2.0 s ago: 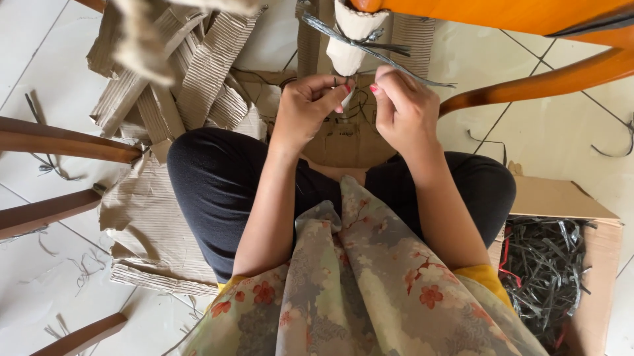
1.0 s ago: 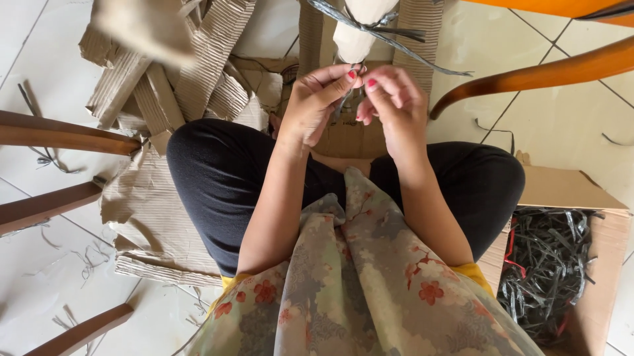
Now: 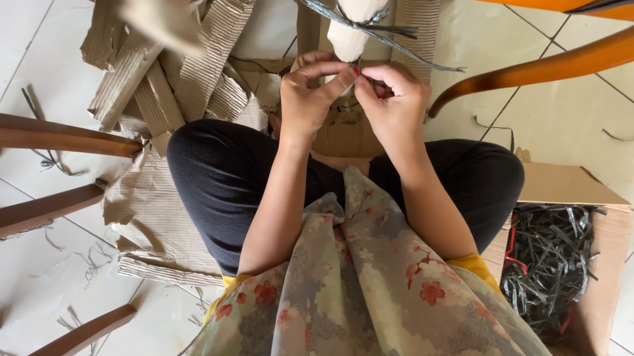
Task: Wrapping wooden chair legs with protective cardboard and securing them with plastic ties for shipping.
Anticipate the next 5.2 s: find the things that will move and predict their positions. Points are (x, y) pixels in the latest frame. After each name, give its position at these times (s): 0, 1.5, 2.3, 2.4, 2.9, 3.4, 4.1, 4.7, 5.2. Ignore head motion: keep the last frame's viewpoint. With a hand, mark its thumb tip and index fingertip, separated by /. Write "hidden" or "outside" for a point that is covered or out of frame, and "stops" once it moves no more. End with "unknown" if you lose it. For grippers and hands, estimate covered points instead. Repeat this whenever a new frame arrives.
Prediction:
left hand: (353, 76)/(347, 67) (354, 87)/(354, 67) (339, 79)/(337, 68) (337, 77)/(334, 68) (334, 89)/(328, 75) (305, 155)/(308, 154) (377, 192)/(370, 189) (517, 334)/(501, 320) (544, 301)/(541, 296)
right hand: (359, 80)/(362, 72) (365, 68)/(362, 67) (380, 63)/(381, 65) (383, 61)/(384, 60) (398, 63)/(397, 63) (361, 139)/(360, 135) (382, 154)/(382, 152) (560, 311)/(547, 300) (572, 283)/(581, 277)

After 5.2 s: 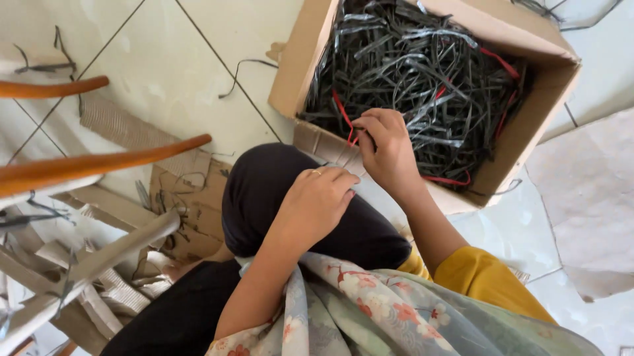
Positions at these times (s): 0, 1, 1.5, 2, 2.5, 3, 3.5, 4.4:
short black plastic tie: hidden hidden (298, 136) (308, 133) (331, 127) (319, 119) (256, 235) outside
wide knotted black plastic tie: hidden hidden hidden hidden hidden (328, 94) (215, 257) outside
long curved black plastic tie: hidden hidden hidden hidden hidden (311, 84) (291, 229) outside
left hand: (354, 194)/(357, 183) (335, 136)/(330, 131) (338, 168)/(348, 124) (370, 193)/(373, 160) (347, 136)/(345, 119) (336, 164)/(309, 106) (284, 278)/(263, 251) outside
right hand: (361, 131)/(353, 124) (327, 108)/(326, 105) (331, 162)/(325, 153) (356, 178)/(358, 179) (329, 90)/(339, 93) (316, 144)/(331, 157) (245, 316)/(277, 300) outside

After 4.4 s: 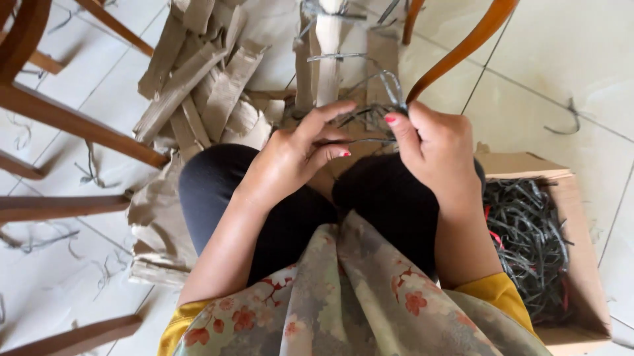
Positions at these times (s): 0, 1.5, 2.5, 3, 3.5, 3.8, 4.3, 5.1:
short black plastic tie: (371, 114) (319, 84) (314, 63) (311, 52) (314, 66) (312, 62) (310, 55) (311, 54)
wide knotted black plastic tie: (386, 104) (323, 75) (317, 75) stops
long curved black plastic tie: (369, 140) (305, 97) (298, 91) stops
left hand: (347, 152)/(351, 105) (302, 86)/(306, 73) (288, 21)/(292, 5) (292, 41)/(295, 39) (309, 67)/(306, 66) (312, 58)/(308, 63) (313, 59)/(310, 59) (318, 66)/(314, 59)
right hand: (392, 116)/(417, 143) (347, 75)/(353, 77) (334, 25)/(337, 27) (330, 45)/(326, 40) (320, 60)/(318, 58) (318, 68)/(318, 71) (306, 66)/(316, 76) (313, 55)/(314, 56)

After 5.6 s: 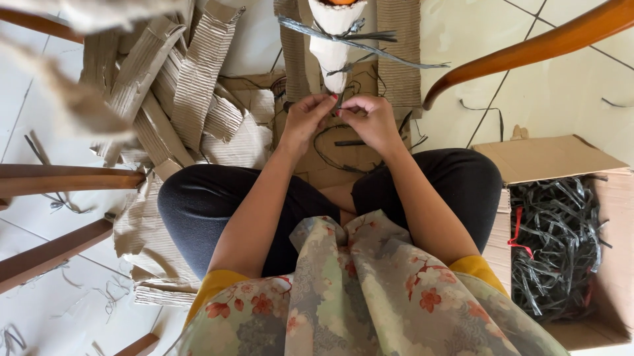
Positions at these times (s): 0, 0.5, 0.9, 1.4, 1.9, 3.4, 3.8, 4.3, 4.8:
left hand: (335, 101)/(333, 101) (336, 110)/(336, 114) (334, 114)/(335, 113) (335, 108)/(343, 94) (323, 114)/(329, 119) (316, 102)/(307, 97) (337, 97)/(344, 97) (349, 97)/(341, 94) (350, 104)/(344, 95)
right hand: (341, 114)/(339, 106) (340, 105)/(346, 98) (343, 104)/(343, 99) (349, 104)/(348, 96) (351, 108)/(347, 104) (372, 101)/(359, 97) (365, 100)/(359, 100) (352, 112)/(353, 113) (339, 126)/(344, 137)

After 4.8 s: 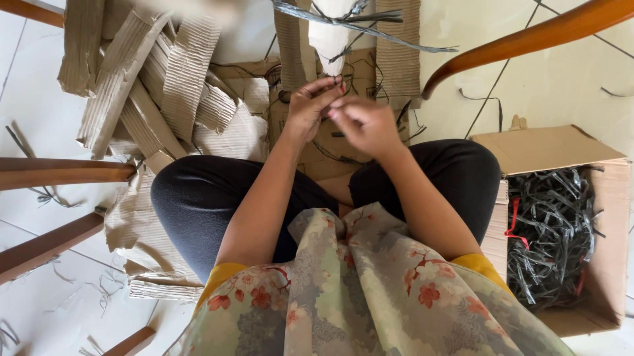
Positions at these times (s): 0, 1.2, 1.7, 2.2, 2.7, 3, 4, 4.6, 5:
short black plastic tie: (338, 84) (339, 81) (340, 82) (339, 80) (340, 81) (339, 81) (339, 74) (337, 76) (332, 71)
left hand: (344, 87)/(337, 77) (334, 83)/(335, 82) (337, 88)/(337, 86) (332, 88)/(331, 85) (334, 91)/(334, 80) (330, 92)/(329, 82) (323, 88)/(321, 83) (316, 87)/(316, 79) (315, 126)/(325, 116)
right hand: (333, 111)/(338, 122) (345, 89)/(347, 81) (344, 82)/(342, 78) (347, 84)/(351, 69) (344, 87)/(346, 74) (347, 89)/(346, 74) (362, 62)/(358, 58) (364, 62)/(364, 54) (389, 100)/(381, 98)

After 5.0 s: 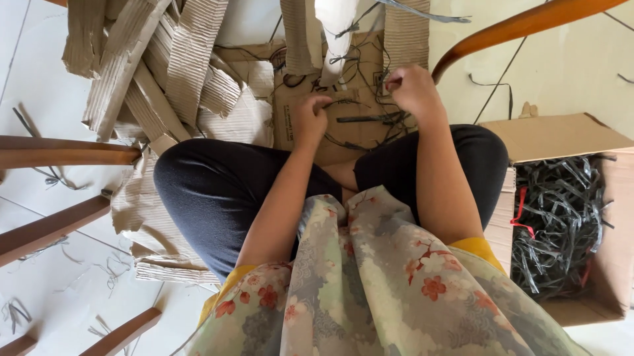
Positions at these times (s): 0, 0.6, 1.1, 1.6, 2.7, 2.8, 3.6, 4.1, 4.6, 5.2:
wide knotted black plastic tie: (365, 119) (356, 116) (344, 97) (334, 95) (295, 82) (248, 86) (242, 90) stops
long curved black plastic tie: (339, 142) (339, 142) (339, 142) (339, 142) (315, 152) (305, 144) (320, 94) (344, 110) (348, 130) (360, 99)
left hand: (318, 114)/(329, 104) (328, 126)/(331, 117) (342, 99)/(343, 97) (310, 90)/(316, 87) (324, 147)/(331, 141) (322, 137)/(327, 130) (337, 121)/(341, 108) (327, 123)/(335, 124) (348, 120)/(354, 120) (332, 108)/(337, 100)
right hand: (397, 88)/(388, 86) (369, 116)/(371, 110) (352, 111)/(353, 108) (367, 103)/(360, 101) (314, 94)/(306, 69) (316, 94)/(312, 73) (372, 66)/(364, 80) (399, 49)/(383, 74) (368, 127)/(380, 132) (400, 95)/(400, 92)

